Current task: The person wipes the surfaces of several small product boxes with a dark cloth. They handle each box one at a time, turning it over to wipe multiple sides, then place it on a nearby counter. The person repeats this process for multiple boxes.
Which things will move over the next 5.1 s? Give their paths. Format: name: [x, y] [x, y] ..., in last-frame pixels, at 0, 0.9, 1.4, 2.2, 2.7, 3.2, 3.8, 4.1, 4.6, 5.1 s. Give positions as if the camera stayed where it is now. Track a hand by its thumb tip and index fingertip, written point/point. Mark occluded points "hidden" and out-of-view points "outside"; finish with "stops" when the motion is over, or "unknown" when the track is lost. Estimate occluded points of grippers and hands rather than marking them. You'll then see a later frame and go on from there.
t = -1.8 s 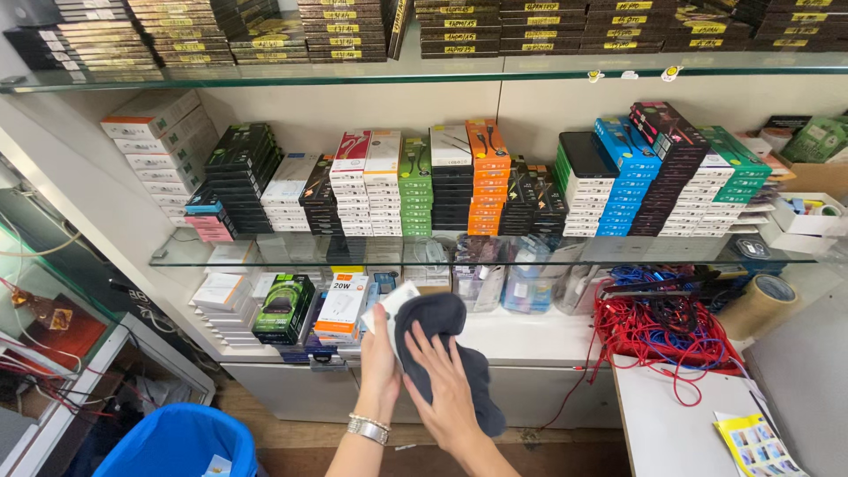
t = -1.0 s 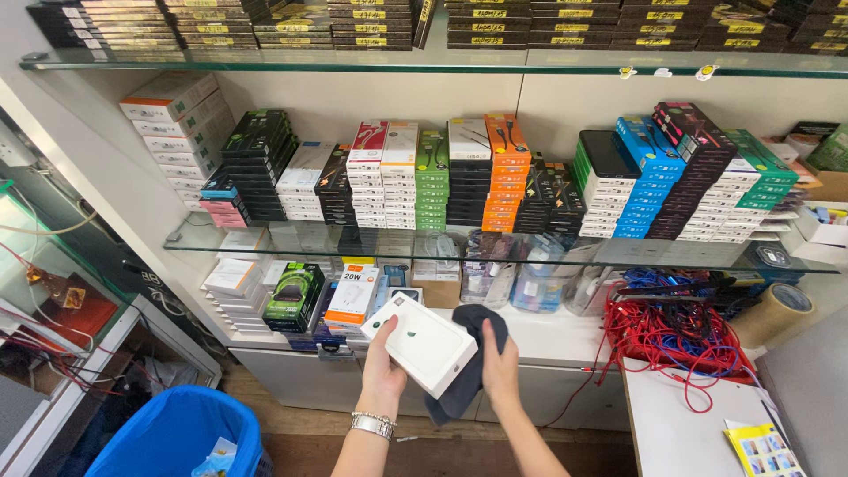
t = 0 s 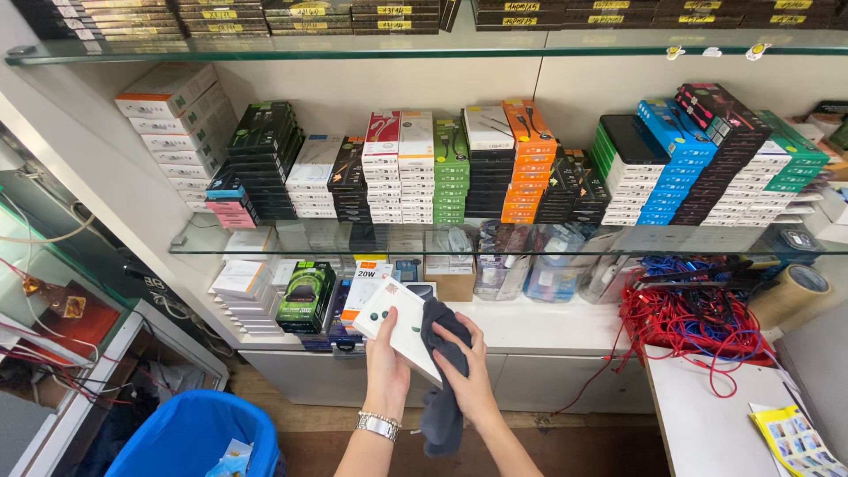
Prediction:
dark cloth: [445, 371] [466, 312] [471, 325] stops
white iPhone box with white phone picture: [401, 327] [441, 356] [449, 351] [560, 408] outside outside outside outside stops
left hand: [392, 312]/[389, 299] [427, 311]/[428, 312] [440, 305]/[435, 306] [560, 382]/[567, 390] outside outside outside outside [674, 433]/[681, 429] [497, 365]/[503, 359]
right hand: [434, 357]/[434, 331] [457, 291]/[462, 292] [461, 309]/[458, 315] [618, 427]/[602, 416] outside outside outside outside [726, 459]/[734, 445] [519, 371]/[524, 358]

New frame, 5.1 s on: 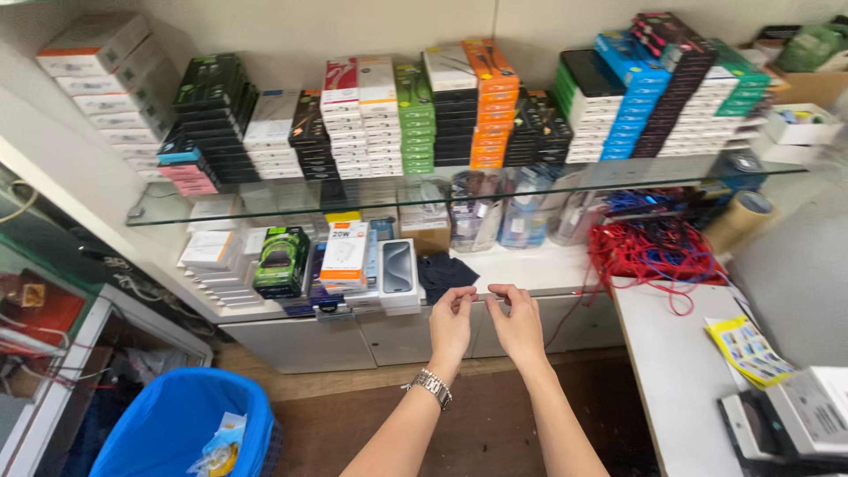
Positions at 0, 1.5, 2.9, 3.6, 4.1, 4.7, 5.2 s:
dark cloth: [445, 274] [445, 274] [468, 250] [501, 239] [456, 217] [466, 225] [461, 241]
white iPhone box with grey phone picture: [398, 270] [411, 278] [426, 258] [442, 255] [450, 269] [454, 280] [447, 256]
left hand: [467, 297]/[473, 293] [396, 281]/[403, 283] [422, 254]/[420, 253] [431, 246]/[434, 246] [436, 237]/[449, 255] [460, 274]/[450, 247] [450, 270]/[446, 236]
right hand: [487, 301]/[492, 289] [437, 280]/[435, 280] [457, 274]/[462, 267] [488, 243]/[496, 240] [447, 241]/[456, 222] [467, 219]/[474, 210] [462, 220]/[461, 219]

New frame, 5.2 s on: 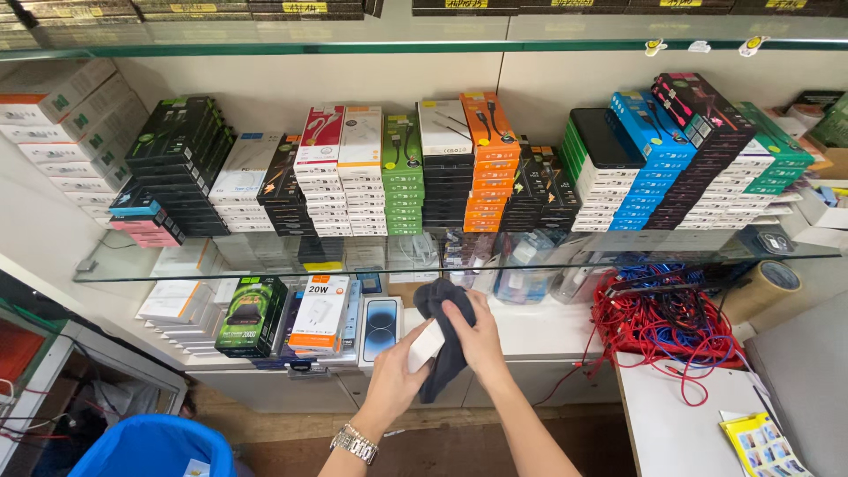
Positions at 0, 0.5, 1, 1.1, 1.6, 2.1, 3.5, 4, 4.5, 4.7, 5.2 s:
dark cloth: [444, 331] [456, 359] [461, 353] [458, 345] [426, 334] [479, 354] [492, 329] [459, 298] [459, 298] [471, 294] [455, 349]
white iPhone box with grey phone picture: [427, 346] [447, 334] [421, 353] [419, 341] [417, 354] [449, 364] [438, 306] [432, 300] [440, 291] [436, 316] [404, 298]
left hand: [429, 365]/[427, 322] [444, 364]/[436, 326] [417, 365]/[412, 337] [426, 360]/[417, 340] [432, 364]/[425, 342] [442, 387]/[439, 353] [416, 308]/[414, 297] [454, 318]/[441, 303] [453, 306]/[441, 293] [453, 307]/[443, 294] [387, 270]/[387, 266]
right hand: [446, 304]/[446, 298] [469, 315]/[451, 320] [441, 354]/[443, 318] [439, 334]/[440, 305] [438, 319]/[441, 314] [486, 308]/[494, 311] [495, 287]/[488, 282] [448, 276]/[451, 266] [465, 259]/[458, 260] [479, 246]/[469, 248] [458, 298]/[447, 308]

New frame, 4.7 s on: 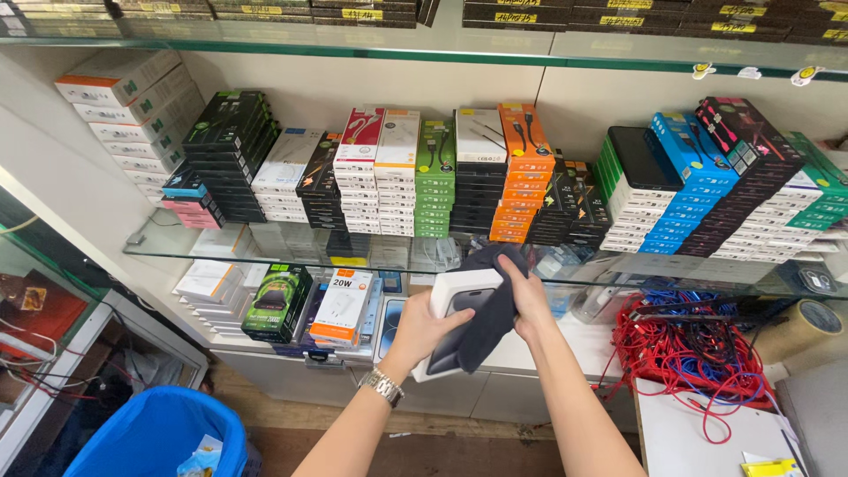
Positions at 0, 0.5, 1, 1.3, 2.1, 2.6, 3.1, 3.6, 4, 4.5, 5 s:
dark cloth: [490, 305] [469, 357] [459, 299] [454, 305] [458, 302] [433, 283] [393, 345] [421, 297] [446, 299] [431, 306] [454, 369]
white iPhone box with grey phone picture: [454, 322] [424, 302] [425, 324] [415, 339] [417, 361] [429, 377] [379, 328] [412, 363] [425, 364] [418, 346] [383, 337]
left hand: [472, 315]/[463, 302] [410, 273]/[410, 270] [406, 297]/[429, 298] [389, 300]/[413, 305] [394, 319]/[428, 334] [410, 325]/[443, 329] [347, 296]/[383, 296] [383, 302]/[414, 299] [420, 311]/[439, 314] [392, 300]/[420, 300] [355, 302]/[353, 293]
right hand: [502, 258]/[492, 260] [476, 307]/[464, 317] [447, 311]/[457, 293] [460, 277]/[451, 276] [454, 271]/[458, 264] [416, 298]/[419, 269] [404, 390]/[390, 361] [412, 344]/[405, 310] [454, 279]/[447, 283] [426, 299]/[426, 307] [457, 337]/[446, 343]

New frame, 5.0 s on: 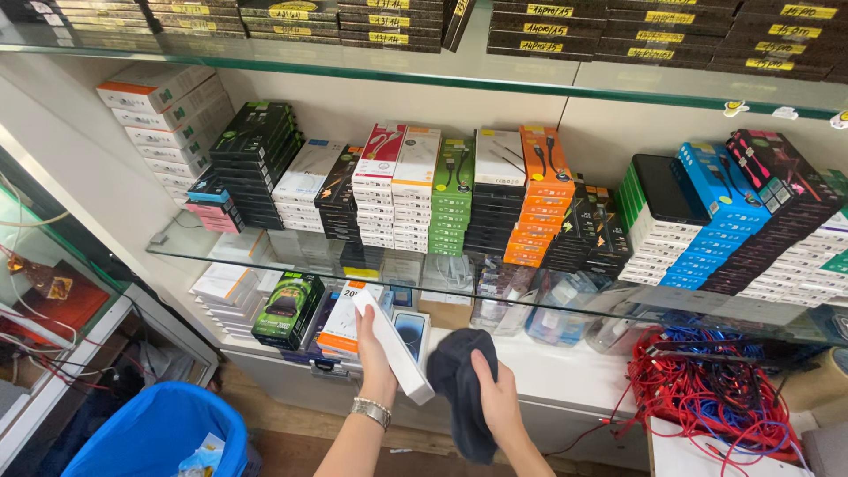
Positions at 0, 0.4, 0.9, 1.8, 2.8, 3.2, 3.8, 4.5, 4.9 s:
dark cloth: [462, 384] [452, 374] [447, 358] [472, 350] [468, 358] stops
white iPhone box with grey phone picture: [392, 346] [429, 362] [442, 394] [448, 372] [577, 411] outside outside outside outside
left hand: [366, 309]/[366, 299] [417, 318]/[413, 308] [425, 340]/[422, 329] [425, 331]/[437, 335] [546, 411]/[543, 388] outside outside outside [476, 412]/[482, 407]
right hand: [467, 353]/[456, 358] [442, 340]/[444, 305] [437, 341]/[444, 318] [475, 325]/[478, 321] [597, 421]/[607, 416] outside outside outside [509, 420]/[512, 411]

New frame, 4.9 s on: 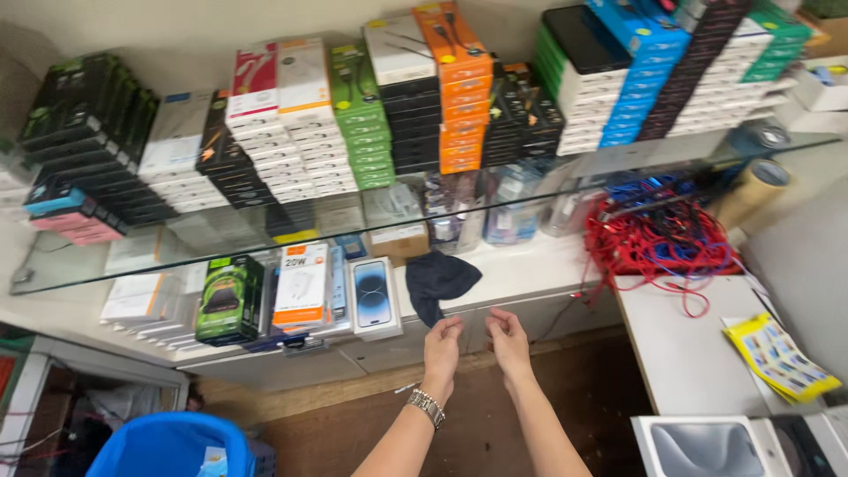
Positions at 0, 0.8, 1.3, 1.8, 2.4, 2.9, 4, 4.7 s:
dark cloth: [439, 282] [438, 283] [406, 295] [383, 302] [366, 288] [374, 278] [408, 261] [417, 330]
white iPhone box with blue phone picture: [372, 294] [373, 301] [383, 286] [363, 312] [373, 336] [383, 357] [366, 340] [322, 288]
left hand: [458, 326]/[462, 320] [366, 327]/[371, 330] [398, 319]/[386, 318] [341, 292]/[373, 285] [337, 304]/[375, 295] [385, 328]/[377, 299] [379, 342]/[362, 306] [278, 266]/[278, 256]
right hand: [490, 322]/[491, 313] [418, 314]/[425, 279] [403, 298]/[412, 290] [377, 333]/[385, 307] [357, 312]/[372, 281] [361, 295]/[381, 269] [402, 235]/[399, 229] [438, 289]/[409, 286]

